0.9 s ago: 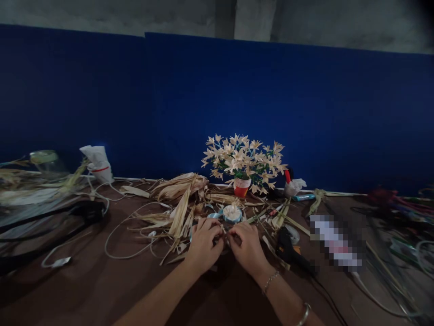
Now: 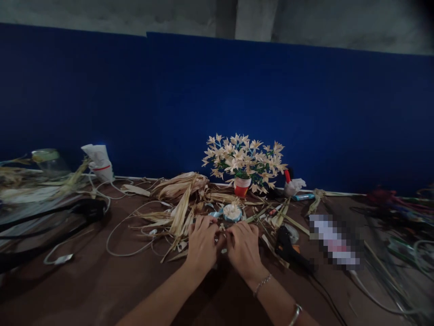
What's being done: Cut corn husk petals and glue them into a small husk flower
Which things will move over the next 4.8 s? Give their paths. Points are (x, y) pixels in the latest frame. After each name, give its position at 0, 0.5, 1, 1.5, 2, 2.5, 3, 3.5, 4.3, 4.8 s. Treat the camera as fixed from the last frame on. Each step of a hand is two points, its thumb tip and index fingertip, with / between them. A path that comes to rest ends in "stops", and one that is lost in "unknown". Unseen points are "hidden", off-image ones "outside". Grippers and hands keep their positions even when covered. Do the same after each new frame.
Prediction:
black-handled scissors: hidden hidden (246, 236) (243, 233) (225, 241) (225, 242) (225, 243) (225, 243) (228, 244) (246, 230)
small corn husk petal: (223, 233) (226, 227) (217, 223) (215, 219) (215, 222) (216, 223) (216, 224) (215, 225) (214, 227) (218, 234)
left hand: (218, 231)/(218, 235) (223, 228)/(225, 232) (215, 221)/(215, 224) (213, 218)/(212, 222) (215, 221)/(210, 225) (217, 222)/(211, 226) (217, 223)/(210, 225) (216, 223)/(210, 225) (215, 226)/(210, 229) (218, 233)/(215, 233)
right hand: (231, 232)/(228, 236) (232, 228)/(228, 225) (254, 241)/(248, 238) (247, 238)/(240, 225) (220, 249)/(220, 244) (219, 250)/(218, 244) (218, 250)/(218, 246) (218, 249)/(220, 248) (218, 252)/(223, 252) (243, 234)/(246, 228)

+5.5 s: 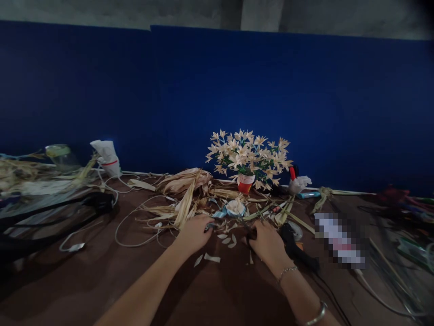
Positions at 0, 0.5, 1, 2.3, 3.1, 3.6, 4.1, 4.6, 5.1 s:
black-handled scissors: (250, 232) (251, 230) (247, 228) (229, 237) (230, 239) (234, 241) (253, 225) (255, 227) (257, 229)
small corn husk petal: (227, 241) (227, 241) (226, 239) (220, 218) (219, 219) (218, 222) (223, 227) (226, 242) (226, 240)
light blue ribbon: (217, 216) (213, 211) (195, 219) stops
left hand: (211, 228)/(217, 223) (217, 227)/(218, 229) (226, 238)/(226, 238) (221, 220)/(217, 222) (221, 222)/(216, 225) (220, 226)/(215, 228) (221, 233)/(221, 232) (225, 242)/(227, 243) (223, 238)/(228, 237)
right hand: (248, 238)/(254, 231) (248, 233)/(252, 232) (243, 229)/(244, 222) (219, 245)/(221, 239) (220, 244)/(223, 244) (223, 246)/(228, 249) (249, 226)/(254, 223) (250, 234)/(256, 229) (254, 236)/(258, 228)

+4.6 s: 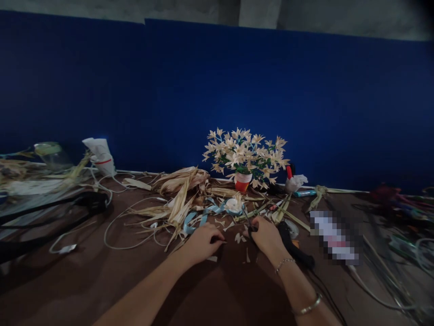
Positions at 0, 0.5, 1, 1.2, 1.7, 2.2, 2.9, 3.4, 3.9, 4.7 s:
black-handled scissors: (252, 225) (253, 227) (253, 228) (253, 227) (248, 224) (260, 233) stops
left hand: (221, 242)/(224, 242) (219, 237)/(225, 236) (218, 235)/(224, 235) (217, 232)/(224, 232) (211, 223)/(218, 223) (203, 256)/(207, 250) (210, 239)/(216, 239) (204, 225)/(207, 226) (198, 208)/(200, 203) (217, 232)/(225, 230)
right hand: (247, 233)/(253, 228) (250, 235)/(255, 227) (253, 234)/(255, 227) (256, 233)/(255, 225) (246, 226)/(245, 229) (234, 234)/(230, 238) (233, 242)/(228, 242) (229, 245)/(226, 248) (196, 267)/(198, 265) (223, 235)/(226, 225)

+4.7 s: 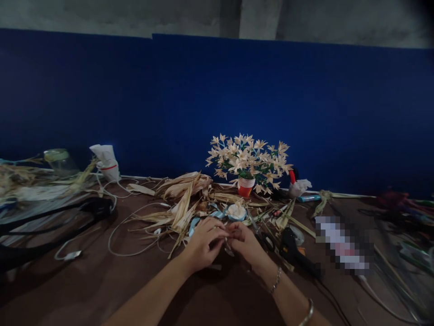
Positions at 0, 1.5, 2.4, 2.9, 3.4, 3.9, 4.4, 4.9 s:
left hand: (221, 238)/(229, 237) (221, 230)/(221, 235) (222, 234)/(222, 240) (201, 212)/(202, 220) (201, 215)/(204, 210) (191, 204)/(190, 209) (184, 202)/(188, 198) (207, 239)/(215, 231)
right hand: (228, 242)/(230, 231) (241, 228)/(238, 225) (233, 235)/(231, 241) (236, 238)/(234, 245) (253, 232)/(240, 221) (248, 230)/(238, 224) (254, 230)/(243, 219) (262, 225)/(251, 214)

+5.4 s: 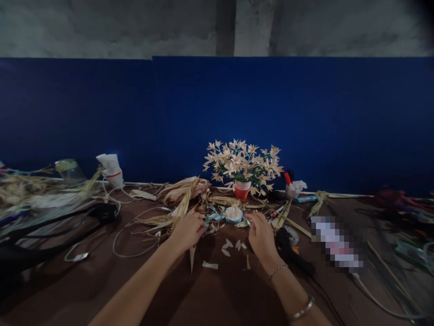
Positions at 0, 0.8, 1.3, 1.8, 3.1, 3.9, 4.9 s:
thin corn husk strip: hidden (213, 219) (230, 224) (232, 222) (230, 231) stops
left hand: (204, 227)/(205, 230) (209, 219)/(210, 223) (224, 227)/(225, 233) (226, 223)/(226, 234) (224, 234)/(232, 231) (225, 236)/(230, 233) (225, 234)/(228, 234)
right hand: (255, 225)/(244, 217) (243, 226)/(237, 222) (235, 224)/(230, 224) (237, 223)/(237, 226) (226, 236)/(231, 241) (229, 233)/(230, 240) (228, 232)/(230, 236)

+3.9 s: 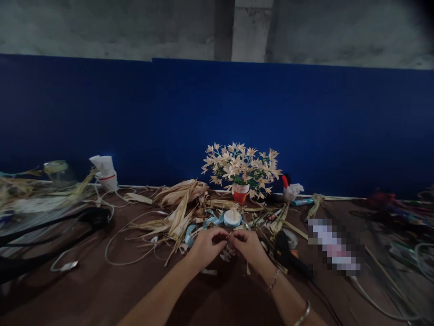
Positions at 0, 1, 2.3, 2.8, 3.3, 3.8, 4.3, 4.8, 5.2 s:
thin corn husk strip: (229, 235) (227, 235) (229, 237) (222, 231) (232, 213) (233, 211) (229, 239) (231, 230) (237, 218)
left hand: (224, 241)/(230, 237) (224, 239)/(227, 238) (226, 235)/(230, 237) (215, 225)/(219, 224) (213, 221)/(215, 222) (217, 227)/(220, 226) (226, 238)/(231, 242) (223, 235)/(226, 237) (217, 227)/(219, 230)
right hand: (229, 238)/(229, 244) (227, 237)/(229, 240) (234, 235)/(233, 226) (232, 242)/(232, 244) (233, 214)/(232, 217) (237, 219)/(230, 214) (234, 242)/(228, 245) (237, 232)/(233, 234) (239, 219)/(239, 222)

